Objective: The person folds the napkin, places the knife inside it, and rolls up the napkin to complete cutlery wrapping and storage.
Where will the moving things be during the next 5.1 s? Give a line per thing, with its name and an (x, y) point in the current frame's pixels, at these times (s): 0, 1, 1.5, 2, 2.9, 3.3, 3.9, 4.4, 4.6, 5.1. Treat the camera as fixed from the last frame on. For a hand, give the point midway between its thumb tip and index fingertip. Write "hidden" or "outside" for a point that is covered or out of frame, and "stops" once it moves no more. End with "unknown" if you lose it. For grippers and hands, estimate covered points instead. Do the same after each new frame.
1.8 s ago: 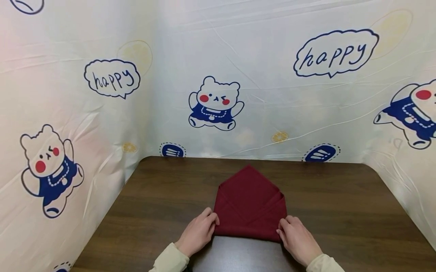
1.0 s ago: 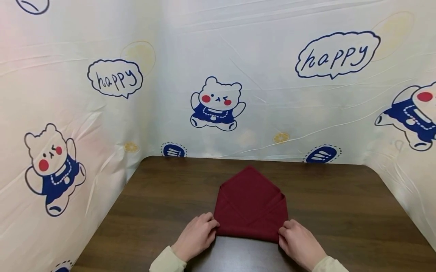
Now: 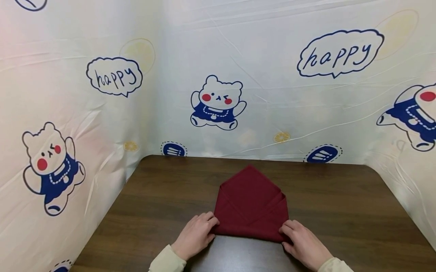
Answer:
left hand: (210, 231) (210, 228) (210, 225) (210, 222) stops

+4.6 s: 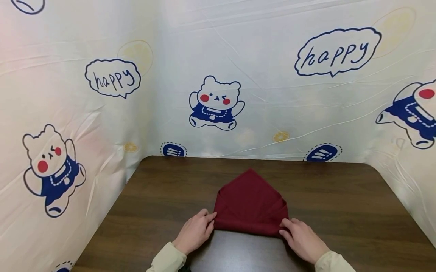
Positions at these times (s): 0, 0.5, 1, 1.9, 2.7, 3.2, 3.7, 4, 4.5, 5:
left hand: (209, 218) (210, 219) (209, 222) (210, 228) (209, 228) (208, 229) (207, 227) (207, 225) (207, 223) (210, 222)

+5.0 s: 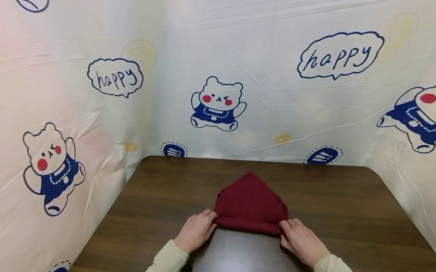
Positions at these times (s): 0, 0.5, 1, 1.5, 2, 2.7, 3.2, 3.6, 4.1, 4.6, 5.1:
right hand: (278, 236) (278, 233) (277, 233) (275, 232) (275, 230) (276, 228) (276, 226) (276, 225) (276, 226) stops

